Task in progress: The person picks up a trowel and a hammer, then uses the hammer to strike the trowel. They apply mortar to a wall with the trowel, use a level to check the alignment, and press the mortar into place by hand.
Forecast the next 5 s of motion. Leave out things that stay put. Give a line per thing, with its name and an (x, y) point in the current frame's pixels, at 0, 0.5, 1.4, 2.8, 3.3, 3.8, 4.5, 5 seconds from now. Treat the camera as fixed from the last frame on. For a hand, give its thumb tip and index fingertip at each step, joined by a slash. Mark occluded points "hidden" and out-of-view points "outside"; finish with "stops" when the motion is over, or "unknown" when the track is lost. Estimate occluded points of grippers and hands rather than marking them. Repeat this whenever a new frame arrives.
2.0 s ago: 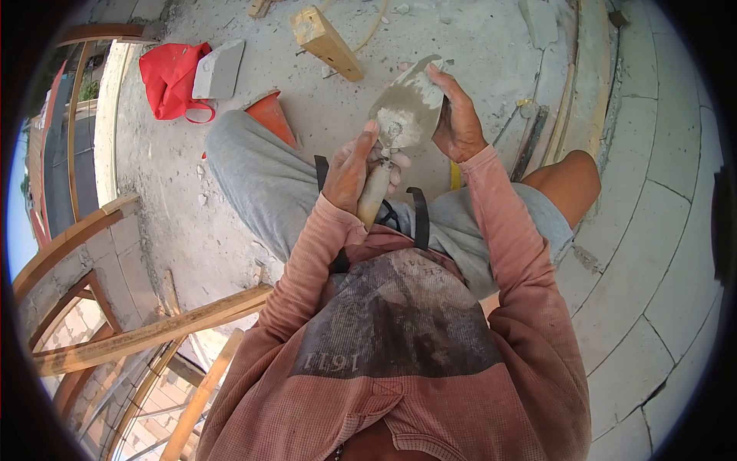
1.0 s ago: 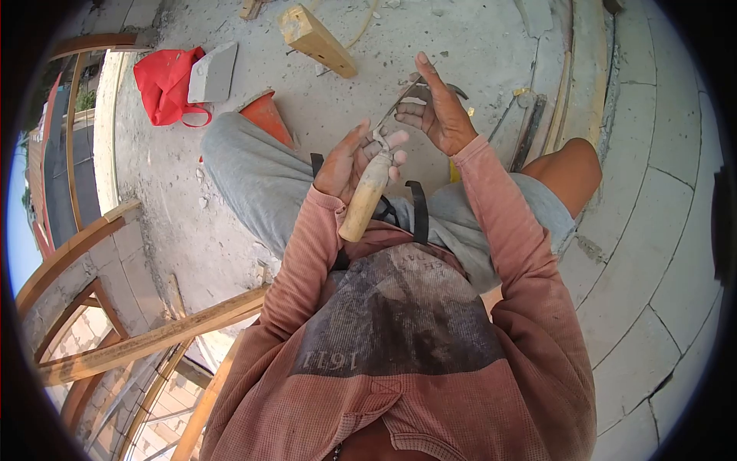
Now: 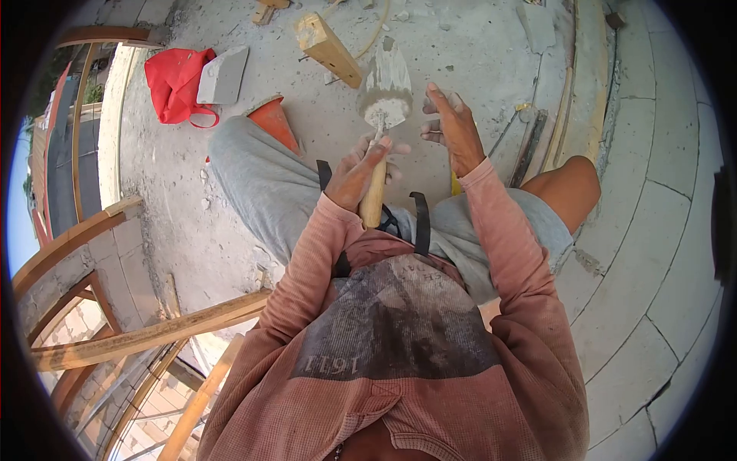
wooden-handled pointed trowel: (381, 121) (439, 77) (412, 68) (415, 120) (415, 127) stops
left hand: (385, 141)/(391, 137) (444, 119)/(427, 95) (380, 46)/(379, 60) (262, 157)/(219, 143) (219, 209)/(200, 201) (290, 350)/(277, 331) (322, 432)/(330, 427) (178, 390)/(184, 382)
right hand: (426, 91)/(421, 100) (432, 137)/(444, 121) (414, 132)/(430, 137) (412, 149)/(440, 148) (382, 211)/(393, 225) (491, 291)/(501, 288) (569, 356)/(576, 307) (412, 407)/(446, 363)

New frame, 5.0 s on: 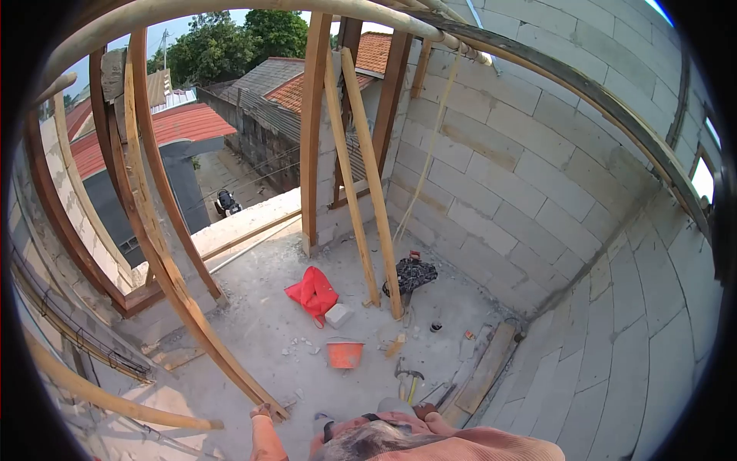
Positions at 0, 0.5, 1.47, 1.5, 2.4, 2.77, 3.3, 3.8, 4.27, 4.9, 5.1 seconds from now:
wooden-handled pointed trowel: (402, 378) (402, 378) (402, 378) (402, 378) (402, 378) (402, 378) (402, 378) (402, 378) (404, 382) (360, 381) (308, 406)
left hand: (266, 399)/(265, 400) (289, 373)/(290, 369) (297, 447)/(301, 446) (299, 448)/(302, 447) outside/(327, 460) outside (279, 456)/outside (325, 456)/outside outside outside (260, 429)/(268, 434)
right hand: (410, 406)/(415, 407) (421, 381)/(426, 376) (384, 381)/(384, 378) (382, 378)/(382, 376) (373, 363)/(375, 364) (356, 397)/(361, 396) (404, 430)/(407, 434) (407, 400)/(411, 403) (397, 393)/(408, 392) (371, 390)/(374, 393) (326, 409)/(325, 408)

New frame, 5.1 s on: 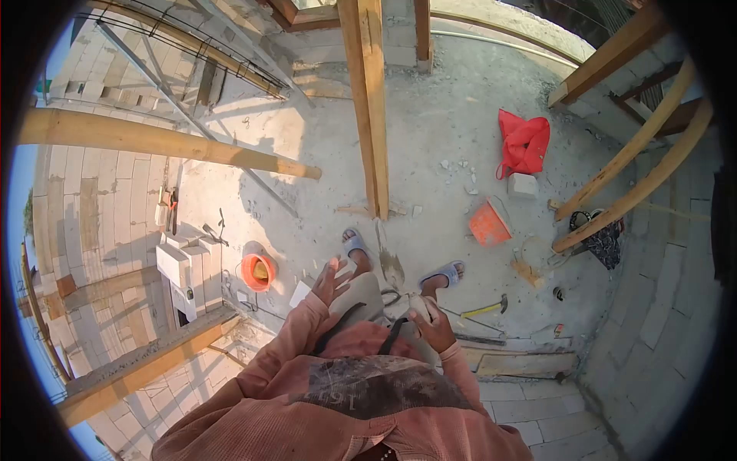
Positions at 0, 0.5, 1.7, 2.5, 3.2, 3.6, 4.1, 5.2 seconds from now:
wooden-handled pointed trowel: (401, 288) (238, 218) (280, 3) outside outside hidden hidden hidden
long metal straightedge level: (253, 46) (253, 46) outside outside outside outside outside outside
left hand: (329, 260)/(335, 258) (210, 189)/(225, 169) (196, 14)/(200, 19) (194, 6)/(189, 13) (192, 18)/(188, 23) stops
right hand: (411, 312)/(413, 299) (252, 246)/(255, 245) (263, 7)/(273, 16) outside outside unknown

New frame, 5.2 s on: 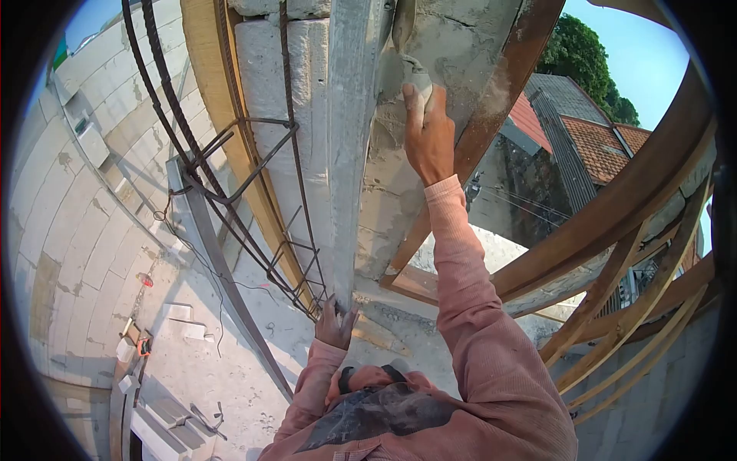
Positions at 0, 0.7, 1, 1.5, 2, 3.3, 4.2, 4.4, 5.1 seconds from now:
wooden-handled pointed trowel: (407, 48) (412, 22) (409, 10) (420, 4) outside (438, 66) (385, 128) (376, 131) (491, 205)
long metal straightedge level: (348, 144) (358, 128) (344, 123) (345, 120) (357, 137) (342, 169) (342, 167) (345, 170) (440, 126)
left hand: (355, 306)/(336, 290) (353, 309)/(331, 293) (350, 307)/(327, 292) (351, 309)/(327, 294) (350, 310)/(326, 295) (349, 314)/(326, 297) (348, 321)/(328, 305) (349, 318)/(327, 301) (400, 252)/(379, 228)
right hand: (406, 84)/(425, 89) (411, 64)/(434, 69) (412, 55)/(429, 65) (425, 43)/(442, 52) (470, 35)/(486, 38) (430, 106)/(436, 101) (383, 172)/(393, 167) (384, 173)/(393, 167) (444, 239)/(453, 233)

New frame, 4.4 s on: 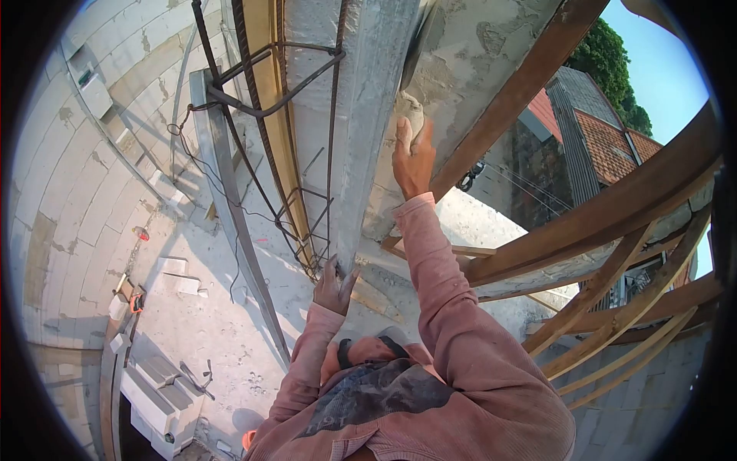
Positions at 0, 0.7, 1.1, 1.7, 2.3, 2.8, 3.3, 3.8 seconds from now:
wooden-handled pointed trowel: (409, 83) (518, 172) (489, 156) (494, 76) outside outside outside outside
long metal straightedge level: (367, 121) (473, 88) (498, 14) outside (407, 101) (408, 90) (439, 24) (435, 41)
left hand: (356, 274)/(335, 255) (419, 209)/(399, 182) (492, 65)/(466, 31) outside (380, 164)/(394, 167) (381, 151)/(383, 143) stops
right hand: (414, 125)/(420, 121) (469, 198)/(477, 194) (441, 194)/(458, 181) (444, 98)/(461, 94) outside outside outside outside

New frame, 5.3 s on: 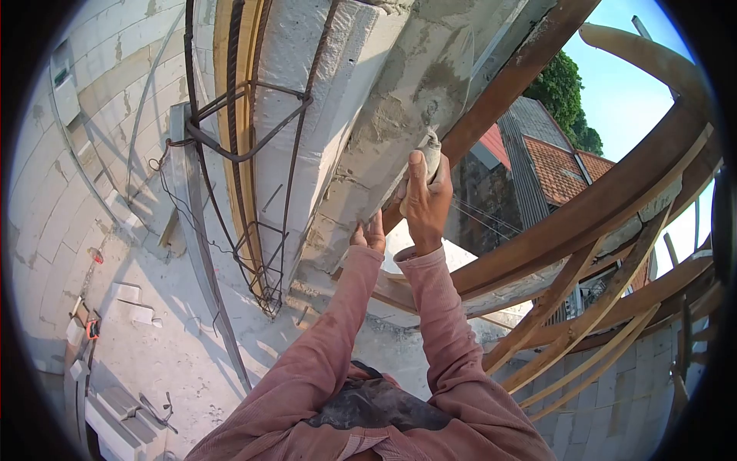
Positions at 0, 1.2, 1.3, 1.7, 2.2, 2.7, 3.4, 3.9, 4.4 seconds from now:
wooden-handled pointed trowel: (435, 115) (407, 100) (392, 119) (360, 204) (314, 265) (395, 178) (360, 231) (341, 269) (460, 189)
long metal straightedge level: (397, 161) (297, 174) (288, 180) (243, 200) (217, 206) (263, 224) (277, 237) (305, 213) (379, 155)
left hand: (354, 220)/(363, 211) (315, 352)/(318, 354) (311, 353)/(315, 355) (314, 351)/(317, 355) (315, 352)/(316, 354) (314, 355)/(314, 356) (308, 358)/(311, 359) (313, 337)/(318, 338) (342, 232)/(351, 224)
right hand: (419, 153)/(416, 155) (400, 134)/(412, 142) (389, 153)/(402, 158) (367, 239)/(374, 235) (314, 283)/(321, 283) (385, 224)/(402, 207) (355, 262)/(370, 251) (345, 296)/(354, 284) (407, 226)/(419, 224)

